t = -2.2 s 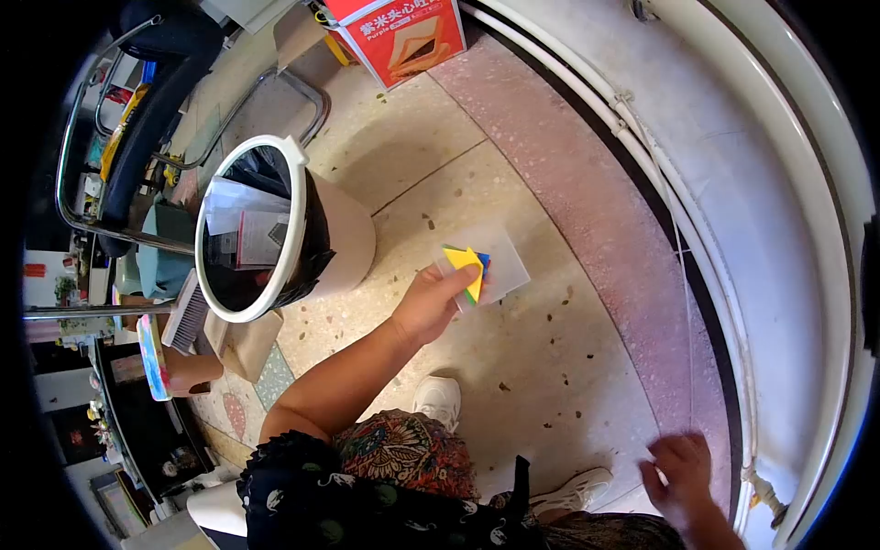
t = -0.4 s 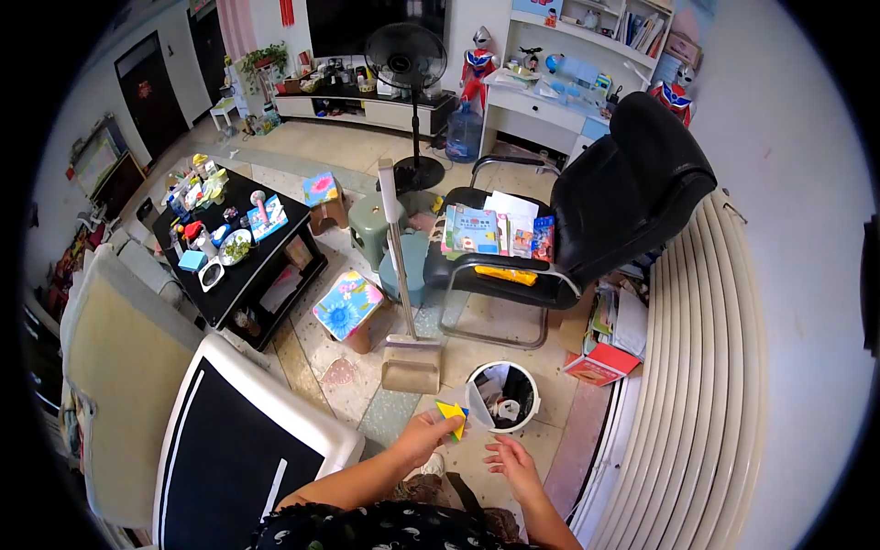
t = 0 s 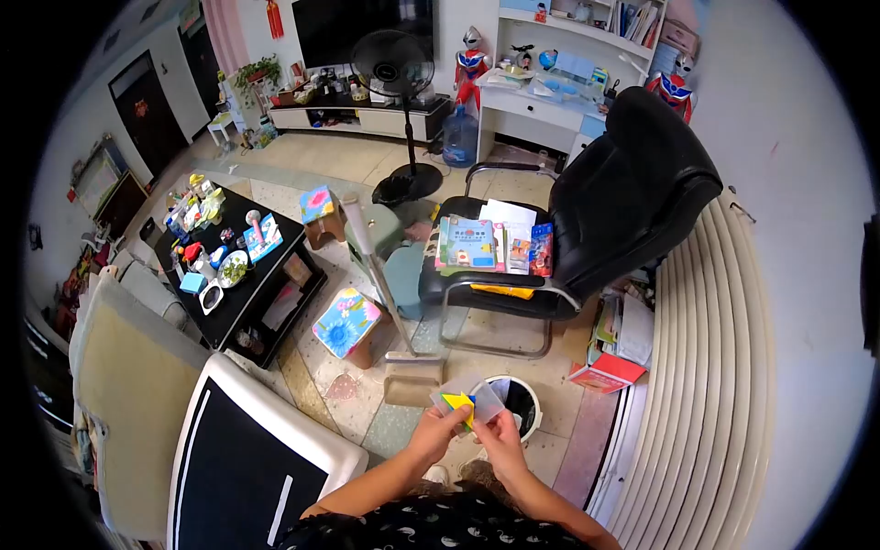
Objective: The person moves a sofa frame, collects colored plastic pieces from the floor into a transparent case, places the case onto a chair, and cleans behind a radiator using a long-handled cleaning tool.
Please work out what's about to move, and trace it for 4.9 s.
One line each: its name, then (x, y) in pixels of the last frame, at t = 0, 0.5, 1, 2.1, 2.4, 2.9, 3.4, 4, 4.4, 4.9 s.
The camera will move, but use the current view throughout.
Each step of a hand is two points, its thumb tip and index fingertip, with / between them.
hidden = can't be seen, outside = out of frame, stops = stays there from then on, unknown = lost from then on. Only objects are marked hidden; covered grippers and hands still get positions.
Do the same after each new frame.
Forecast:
transparent case with colored plastic pieces: (466, 404) (498, 322) (463, 251) (466, 254) (466, 253) (465, 248) (462, 255) stops
long-handled broom: (381, 282) (381, 282) (381, 282) (381, 282) (381, 282) (381, 282) (381, 282) (381, 282) (427, 292) (468, 380)
long-handled beige dustpan: (411, 384) (411, 384) (411, 384) (411, 384) (411, 384) (411, 384) (411, 384) (411, 384) (378, 359) (369, 357)
left hand: (466, 409)/(469, 403) (497, 324)/(495, 323) (466, 249)/(463, 250) (472, 252)/(451, 250) (473, 253)/(455, 252) (470, 247)/(465, 250) (446, 358)/(438, 362) (348, 365)/(348, 370) (307, 373)/(308, 376) (376, 357)/(384, 342)
right hand: (477, 424)/(486, 411) (582, 324)/(584, 314) (689, 159)/(695, 144) (711, 179)/(720, 169) (691, 163)/(701, 153) (692, 164)/(705, 158) (688, 169)/(699, 152) (423, 317)/(426, 291) (369, 287)/(382, 286) (372, 338)/(382, 323)

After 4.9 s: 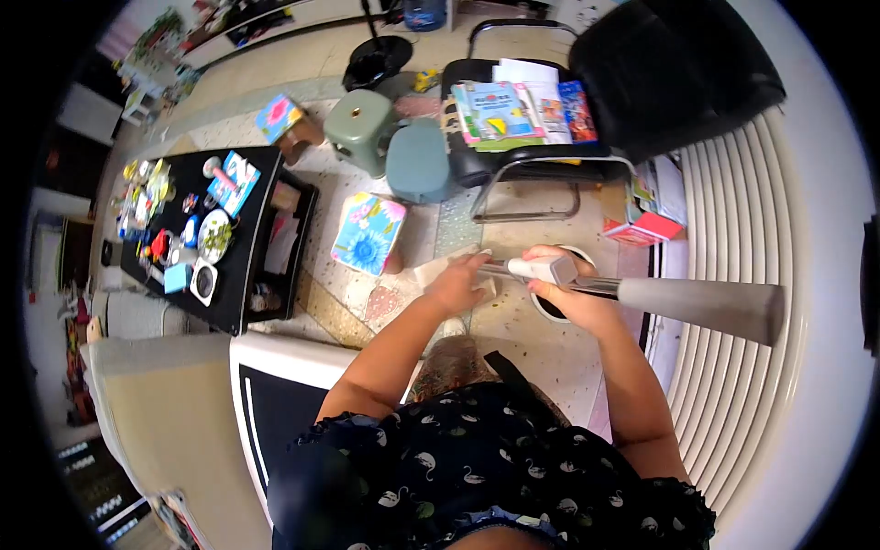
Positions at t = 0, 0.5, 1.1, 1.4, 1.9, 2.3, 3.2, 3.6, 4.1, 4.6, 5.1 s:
long-handled broom: (598, 286) (695, 417) (650, 471) (626, 475) (619, 464) (578, 508) (601, 490) (627, 446) (631, 441) (596, 489) (622, 441)
long-handled beige dustpan: (440, 275) (497, 319) (518, 390) (520, 391) (505, 341) (483, 328) (471, 324) stops
left hand: (480, 285)/(483, 264) (582, 391)/(586, 381) (612, 454)/(626, 445) (606, 449)/(621, 442) (548, 386)/(550, 384) (516, 354)/(513, 353) (463, 338)/(459, 339) (457, 335)/(437, 321) (462, 373)/(439, 348) (474, 375)/(459, 350) (483, 377)/(475, 353)
right hand: (532, 287)/(533, 261) (641, 449)/(649, 417) (597, 440)/(601, 426) (593, 441)/(598, 427) (599, 479)/(603, 472) (571, 507)/(577, 501) (593, 499)/(591, 500) (620, 451)/(617, 454) (626, 448)/(623, 443) (587, 502)/(588, 494) (615, 448)/(616, 440)

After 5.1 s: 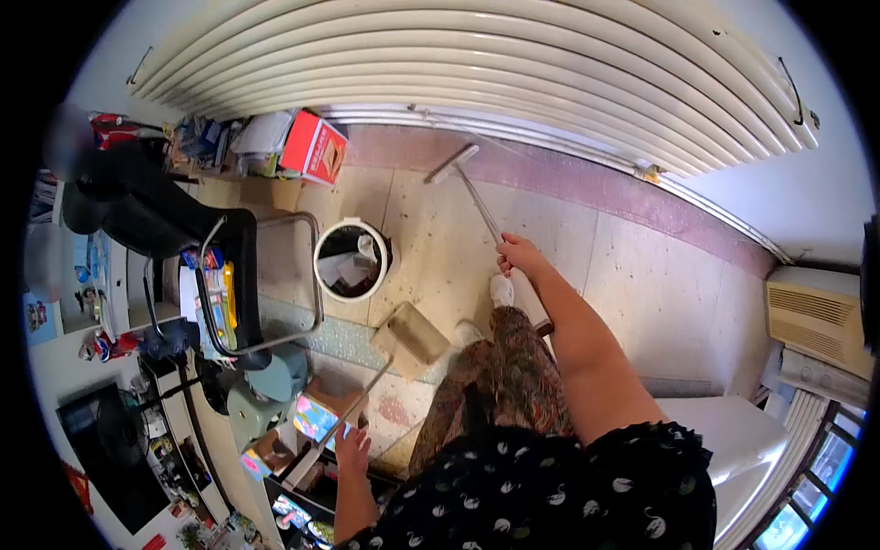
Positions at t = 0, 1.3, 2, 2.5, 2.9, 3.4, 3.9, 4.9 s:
long-handled broom: (495, 234) (590, 277) (612, 265) (672, 259) (657, 235) (636, 211) (635, 216) (619, 226)
left hand: (355, 430)/(344, 424) (386, 385)/(378, 377) (417, 343)/(411, 332) (429, 314)/(420, 304) (451, 278)/(444, 269) (426, 192)/(424, 192) (445, 149)/(444, 150) (464, 153)/(461, 153)
right hand: (500, 250)/(502, 234) (596, 312)/(598, 296) (622, 291)/(619, 272) (676, 280)/(672, 268) (660, 247)/(659, 240) (634, 220)/(636, 216) (632, 232)/(635, 223) (615, 255)/(614, 239)

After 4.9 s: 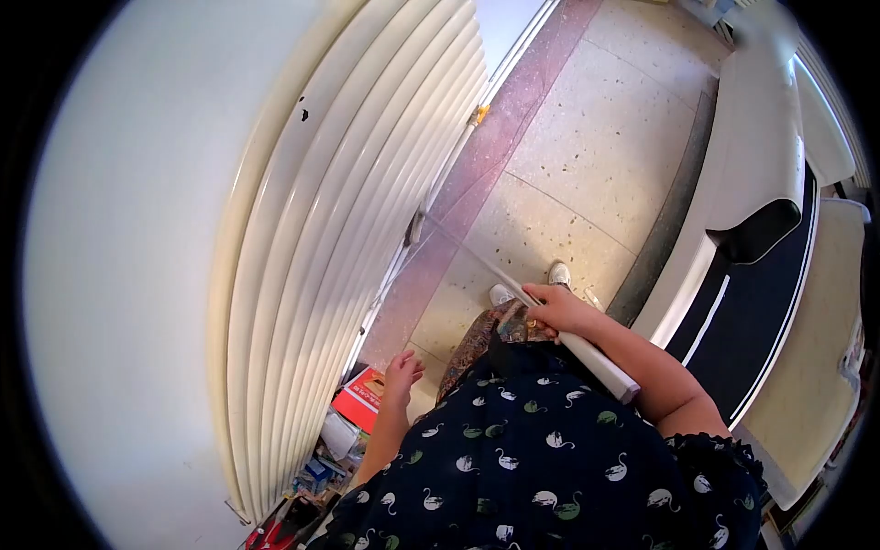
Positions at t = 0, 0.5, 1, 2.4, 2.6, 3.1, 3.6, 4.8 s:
long-handled broom: (512, 285) (491, 180) (488, 182) (530, 253) (528, 239) (506, 290) (501, 291) (507, 277)
right hand: (533, 311)/(522, 287) (489, 180)/(489, 184) (476, 177)/(477, 188) (548, 269)/(531, 247) (540, 257)/(530, 244) (528, 306)/(518, 286) (521, 313)/(509, 294) (528, 304)/(521, 281)

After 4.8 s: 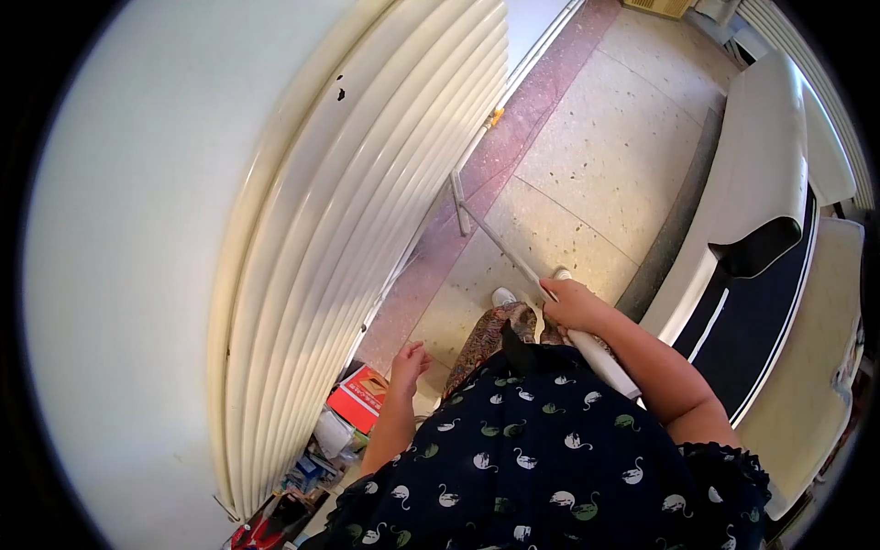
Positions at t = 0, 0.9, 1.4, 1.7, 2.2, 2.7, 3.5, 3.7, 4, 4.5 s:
long-handled broom: (531, 276) (530, 243) (552, 260) (607, 265) (708, 228) (739, 198) (719, 20) outside outside outside
left hand: (421, 349)/(422, 344) (409, 342)/(409, 337) (415, 344)/(415, 340) (438, 324)/(438, 320) (528, 255)/(522, 254) (617, 163)/(609, 162) (646, 32)/(639, 36) (653, 34)/(648, 39) (680, 19)/(676, 24) (679, 15)/(675, 21)
right hand: (551, 303)/(543, 281) (538, 259)/(532, 246) (561, 286)/(555, 271) (619, 306)/(612, 285) (713, 254)/(706, 247) (748, 222)/(740, 211) (730, 33)/(724, 29) (715, 1)/outside outside outside

